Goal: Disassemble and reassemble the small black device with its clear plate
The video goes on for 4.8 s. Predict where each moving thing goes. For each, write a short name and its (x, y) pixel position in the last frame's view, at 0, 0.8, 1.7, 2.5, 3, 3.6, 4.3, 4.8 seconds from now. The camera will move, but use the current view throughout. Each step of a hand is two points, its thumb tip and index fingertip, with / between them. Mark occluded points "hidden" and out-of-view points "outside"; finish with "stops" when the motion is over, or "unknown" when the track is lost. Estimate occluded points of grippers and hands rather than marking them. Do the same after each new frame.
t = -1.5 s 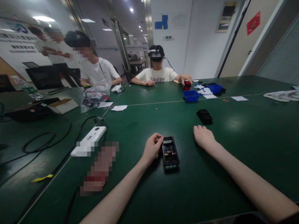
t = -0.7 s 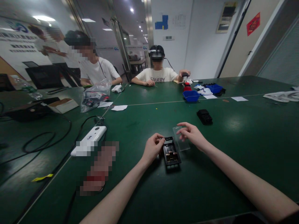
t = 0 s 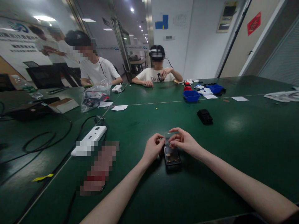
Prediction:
black device with copper contacts: (172, 156) (172, 156) (172, 155) (173, 145) (214, 126) (218, 128) (225, 133) (225, 133)
black device with brass contacts: (205, 116) (205, 116) (205, 116) (205, 116) (205, 116) (205, 116) (202, 115) (181, 122)
right hand: (170, 144)/(170, 133) (170, 146)/(169, 135) (171, 146)/(168, 138) (171, 141)/(167, 132) (213, 132)/(208, 123) (210, 131)/(212, 122) (203, 119)/(209, 118) (184, 124)/(184, 125)

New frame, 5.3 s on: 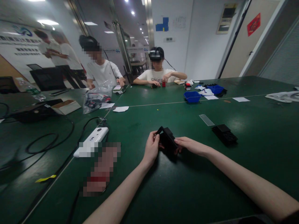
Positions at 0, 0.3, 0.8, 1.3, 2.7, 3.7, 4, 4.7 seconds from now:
black device with brass contacts: (168, 141) (168, 145) (170, 151) (170, 151) (172, 156) stops
clear plastic plate: (206, 120) (206, 120) (206, 120) (194, 125) (171, 146) (172, 150) (172, 151) (172, 152)
left hand: (160, 134)/(160, 133) (162, 136)/(162, 135) (166, 137)/(165, 139) stops
right hand: (173, 140)/(171, 148) (176, 139)/(175, 144) (196, 126)/(205, 121) (191, 130)/(196, 129) (171, 144)/(170, 132) (171, 146)/(167, 136) (171, 146)/(167, 136) (172, 147)/(168, 139)

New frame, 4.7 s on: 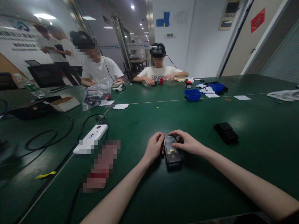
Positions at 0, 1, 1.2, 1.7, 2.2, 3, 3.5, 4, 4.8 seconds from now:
black device with copper contacts: (227, 132) (227, 132) (227, 132) (227, 132) (227, 132) (204, 132) (188, 132) (171, 146) (173, 148)
black device with brass contacts: (172, 153) (186, 125) (199, 116) (202, 114) (205, 113) stops
clear plastic plate: (172, 150) (184, 124) hidden hidden hidden hidden hidden hidden hidden
left hand: (166, 136)/(166, 138) (165, 133)/(163, 132) (167, 134)/(165, 134) (168, 136)/(166, 138) (169, 136)/(167, 139) (168, 136)/(167, 138) (168, 136)/(168, 138) (167, 138)/(167, 134) (168, 138)/(167, 136)
right hand: (172, 145)/(168, 136) (185, 125)/(186, 117) (199, 120)/(200, 115) (204, 119)/(201, 114) (202, 120)/(202, 116) (219, 123)/(219, 124) (187, 122)/(183, 124) (175, 133)/(174, 137) (201, 128)/(202, 126)

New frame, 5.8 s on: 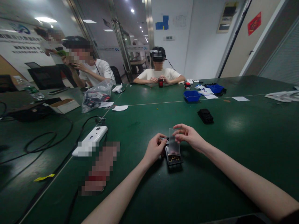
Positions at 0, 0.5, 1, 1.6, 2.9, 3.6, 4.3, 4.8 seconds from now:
black device with copper contacts: (173, 153) (173, 154) (173, 155) (173, 155) (171, 149) (197, 126) (216, 127) hidden
clear plastic plate: (174, 142) (172, 148) (173, 150) (173, 151) (170, 147) hidden hidden hidden
right hand: (175, 137)/(174, 129) (172, 143)/(169, 134) (173, 143)/(168, 136) (173, 142)/(169, 136) (171, 139)/(168, 138) (198, 132)/(194, 124) (214, 132)/(213, 128) (202, 119)/(208, 113)

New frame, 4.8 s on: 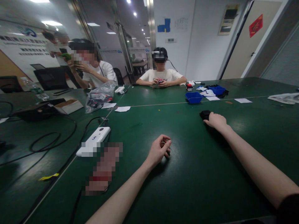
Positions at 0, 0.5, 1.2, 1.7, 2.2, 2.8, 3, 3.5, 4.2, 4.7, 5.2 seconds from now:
black device with brass contacts: (206, 116) (199, 115) (173, 148) (174, 152) (174, 152) (175, 153) stops
clear plastic plate: hidden hidden (207, 119) (207, 119) (183, 130) (189, 139) (186, 138) (175, 147) (176, 150) (175, 151) (175, 152)
left hand: (172, 141)/(171, 141) (171, 141)/(171, 140) (166, 138)/(165, 137) (168, 139)/(166, 139) stops
right hand: (204, 120)/(210, 115) (196, 120)/(196, 116) (181, 136)/(177, 136) (194, 124)/(200, 120) (182, 135)/(181, 130) (187, 136)/(181, 128) (184, 134)/(180, 127) (174, 145)/(173, 134) (174, 146)/(173, 135) (174, 147)/(171, 137) (174, 147)/(170, 139)

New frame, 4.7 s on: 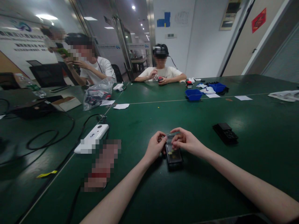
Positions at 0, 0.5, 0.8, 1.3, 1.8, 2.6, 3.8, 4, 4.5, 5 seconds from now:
black device with copper contacts: (226, 133) (226, 133) (226, 133) (226, 133) (226, 133) (226, 133) (179, 139) (173, 148) (174, 151) (174, 152)
black device with brass contacts: (174, 154) (174, 153) (173, 148) (171, 141) (198, 112) (203, 113) (206, 115) stops
clear plastic plate: (174, 149) (174, 149) (173, 146) (171, 141) hidden hidden hidden hidden hidden hidden
left hand: (169, 137)/(166, 138) (168, 136)/(166, 138) (168, 137)/(164, 137) (166, 134)/(161, 133) (167, 134)/(165, 135) (168, 136)/(167, 138) (168, 136)/(169, 133) (169, 138)/(169, 135) (169, 137)/(168, 139) (169, 137)/(168, 139)
right hand: (172, 145)/(170, 135) (173, 144)/(169, 136) (172, 142)/(170, 135) (171, 142)/(168, 128) (201, 118)/(197, 113) (200, 121)/(199, 113) (180, 128)/(177, 133) (175, 134)/(173, 139) (191, 127)/(191, 129) (205, 128)/(208, 133)

